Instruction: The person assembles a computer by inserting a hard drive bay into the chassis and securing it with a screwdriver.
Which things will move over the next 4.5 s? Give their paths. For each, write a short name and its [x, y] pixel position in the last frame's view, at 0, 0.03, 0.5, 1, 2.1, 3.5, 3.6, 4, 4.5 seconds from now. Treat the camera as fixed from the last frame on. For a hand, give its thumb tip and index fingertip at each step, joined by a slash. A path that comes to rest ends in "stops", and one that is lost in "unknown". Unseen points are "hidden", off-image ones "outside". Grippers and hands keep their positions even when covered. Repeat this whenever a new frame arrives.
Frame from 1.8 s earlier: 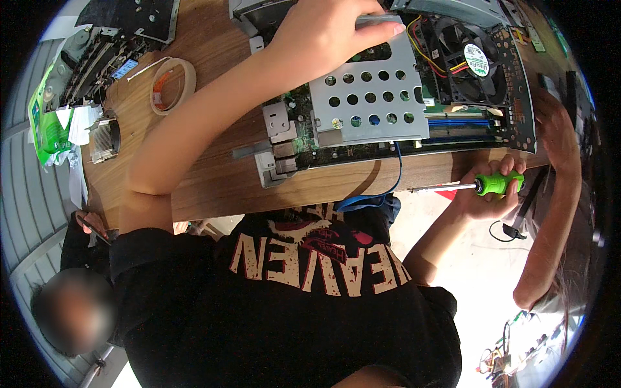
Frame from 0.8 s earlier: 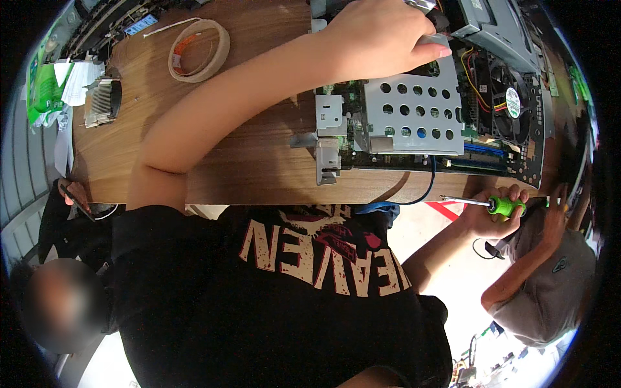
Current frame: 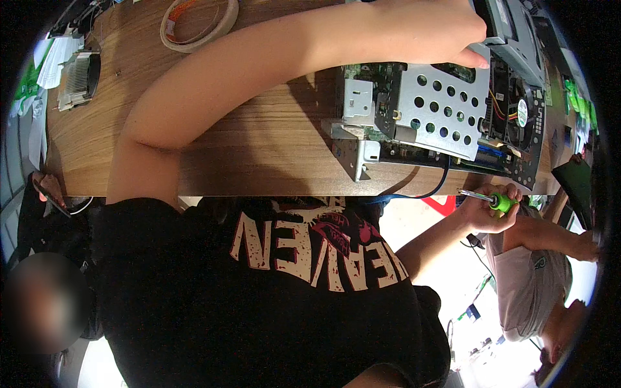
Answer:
perforated metal hard drive bay: [442, 97] [442, 97] [461, 98] [408, 4] outside [210, 74] [219, 67] [327, 92] [267, 90]
green-handled screwdriver: [493, 200] [493, 200] [491, 198] [481, 200] [473, 202] [503, 247] [508, 246] [522, 226] [541, 189]
left hand: [475, 58]/[451, 41] [474, 59]/[450, 41] [519, 69]/[498, 49] unknown
right hand: [515, 211]/[517, 199] [515, 211]/[517, 199] [516, 209]/[517, 198] [509, 211]/[514, 201] [507, 213]/[510, 200] [517, 280]/[522, 278] [521, 281]/[527, 280] [535, 262]/[537, 274] [541, 224]/[558, 245]

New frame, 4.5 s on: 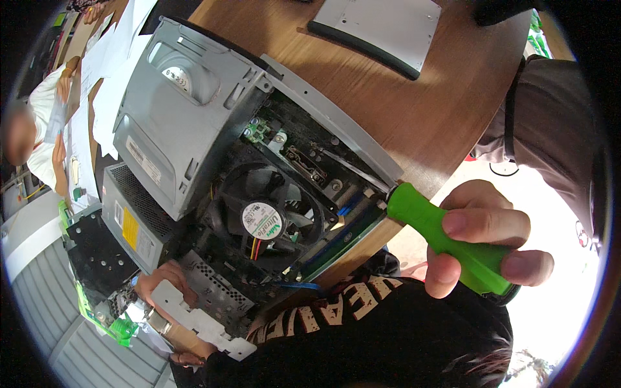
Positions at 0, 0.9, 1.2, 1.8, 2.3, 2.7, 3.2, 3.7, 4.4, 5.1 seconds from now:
perforated metal hard drive bay: [204, 307] [211, 311] [191, 325] [199, 331] [215, 321] [215, 317] [217, 315] [215, 318] [222, 313] [227, 308]
green-handled screwdriver: [403, 202] [388, 187] [417, 228] [372, 242] [350, 198] [377, 189] [377, 188] [396, 214] [448, 210] [480, 173]
left hand: [160, 293]/[171, 288] [178, 312]/[178, 296] [153, 319]/[163, 308] [176, 328]/[173, 314] [196, 310]/[204, 292] [199, 306]/[202, 286] [198, 299]/[194, 285] [195, 299]/[198, 293] [196, 301]/[193, 285] [198, 336]/[193, 332]
right hand: [427, 269]/[514, 271] [406, 269]/[494, 264] [459, 336]/[524, 309] [455, 356]/[452, 323] [428, 295]/[419, 221] [465, 256]/[416, 194] [460, 229]/[406, 190] [481, 250]/[442, 219] [513, 233]/[488, 209] [537, 187]/[512, 169]

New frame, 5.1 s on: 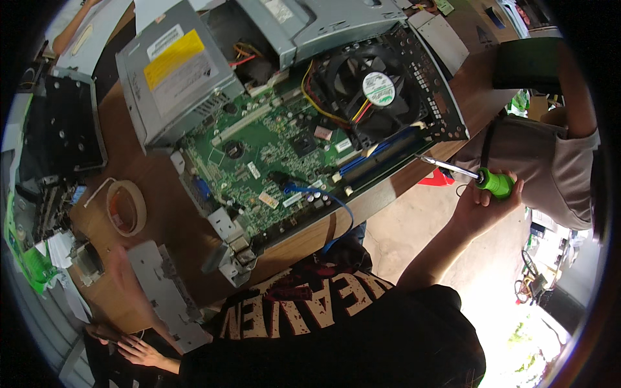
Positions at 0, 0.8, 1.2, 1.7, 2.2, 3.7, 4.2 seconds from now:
perforated metal hard drive bay: [167, 296] [153, 311] [138, 308] [150, 257] [177, 221] [201, 266] [201, 266]
green-handled screwdriver: [482, 178] [484, 114] [488, 120] [510, 167] [491, 199] [447, 182] [434, 173]
left hand: [126, 320]/[121, 313] [113, 248]/[116, 265] [106, 244]/[105, 263] [117, 198]/[126, 204] [159, 176]/[155, 195] [207, 226]/[236, 208] [187, 238]/[219, 217]
right hand: [520, 187]/[506, 173] [521, 109]/[505, 93] [526, 118]/[506, 94] [532, 182]/[522, 178] [524, 224]/[510, 207] [503, 183]/[472, 165] [494, 167]/[459, 157]

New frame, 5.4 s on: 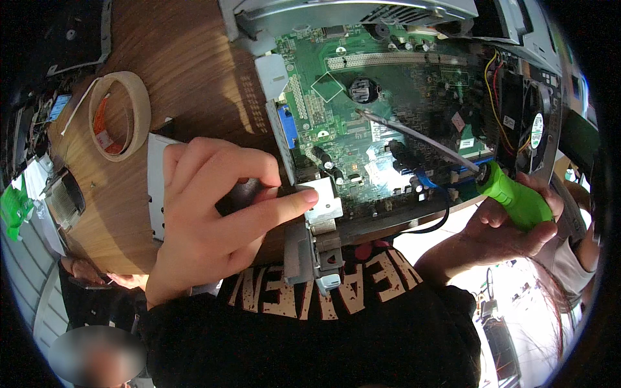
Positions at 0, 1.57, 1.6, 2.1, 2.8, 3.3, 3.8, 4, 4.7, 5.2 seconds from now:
green-handled screwdriver: [488, 178] [508, 216] [508, 217] [506, 228] [496, 226] [485, 210] [504, 242] [484, 247] [497, 241] [498, 249]
left hand: [258, 201]/[308, 194] [237, 192]/[280, 182] [237, 192]/[280, 182] [234, 198]/[277, 179] [230, 201]/[270, 179] [230, 197]/[268, 180] [229, 191]/[271, 181] [231, 198]/[258, 184] [229, 195]/[269, 182] [232, 207]/[257, 190]
right hand: [560, 236]/[545, 181] [535, 272]/[544, 259] [536, 272]/[544, 260] [531, 257]/[542, 265] [530, 282]/[539, 267] [531, 268]/[531, 247] [536, 280]/[539, 254] [533, 279]/[533, 253] [536, 270]/[537, 247] [530, 266]/[531, 252]

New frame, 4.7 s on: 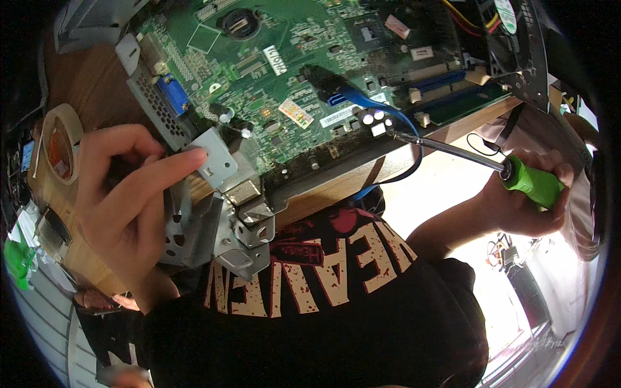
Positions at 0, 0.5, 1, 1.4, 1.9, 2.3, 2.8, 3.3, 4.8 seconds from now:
green-handled screwdriver: [510, 173] [512, 186] [499, 178] [499, 161] [498, 155] [497, 146] [502, 147] [492, 190] [536, 169]
left hand: [155, 173]/[186, 145] [163, 186]/[181, 160] [83, 196]/[56, 168] [129, 173]/[103, 136] [112, 189]/[91, 155] [112, 197]/[96, 159] [112, 197]/[99, 165] [110, 277]/[43, 171] [62, 199]/[58, 156]
right hand: [564, 203]/[560, 173] [552, 202]/[551, 184] [537, 192]/[534, 179] [532, 169]/[527, 158] [534, 163]/[528, 149] [538, 180]/[528, 160] [538, 189]/[531, 166] [530, 221]/[526, 196] [570, 206]/[561, 169]

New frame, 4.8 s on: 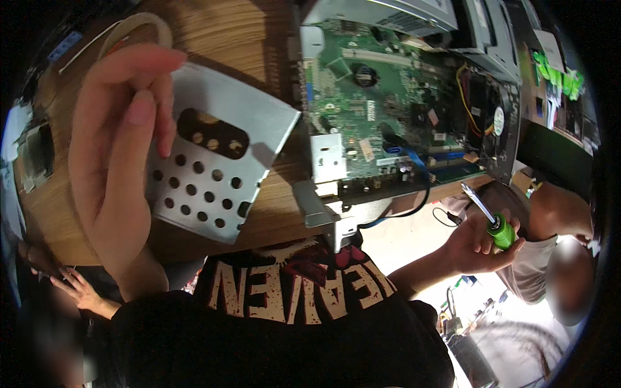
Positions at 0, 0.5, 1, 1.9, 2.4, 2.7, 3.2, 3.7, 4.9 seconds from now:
perforated metal hard drive bay: [215, 155] [215, 155] [215, 155] [191, 162] [441, 80] [483, 130] [440, 117] [396, 112] [385, 102]
green-handled screwdriver: [495, 223] [488, 204] [469, 217] [467, 215] [470, 259] [472, 222] [467, 215] [467, 208] [450, 203]
left hand: [141, 101]/[170, 56] [106, 72]/[99, 55] [126, 65]/[121, 57] [190, 93]/[184, 67] unknown
right hand: [521, 245]/[514, 221] [516, 227]/[508, 207] [503, 237]/[497, 219] [496, 235]/[494, 219] [525, 228]/[504, 220] [500, 171]/[487, 125] [493, 154]/[472, 123] [460, 135]/[452, 106] [442, 123]/[440, 99]

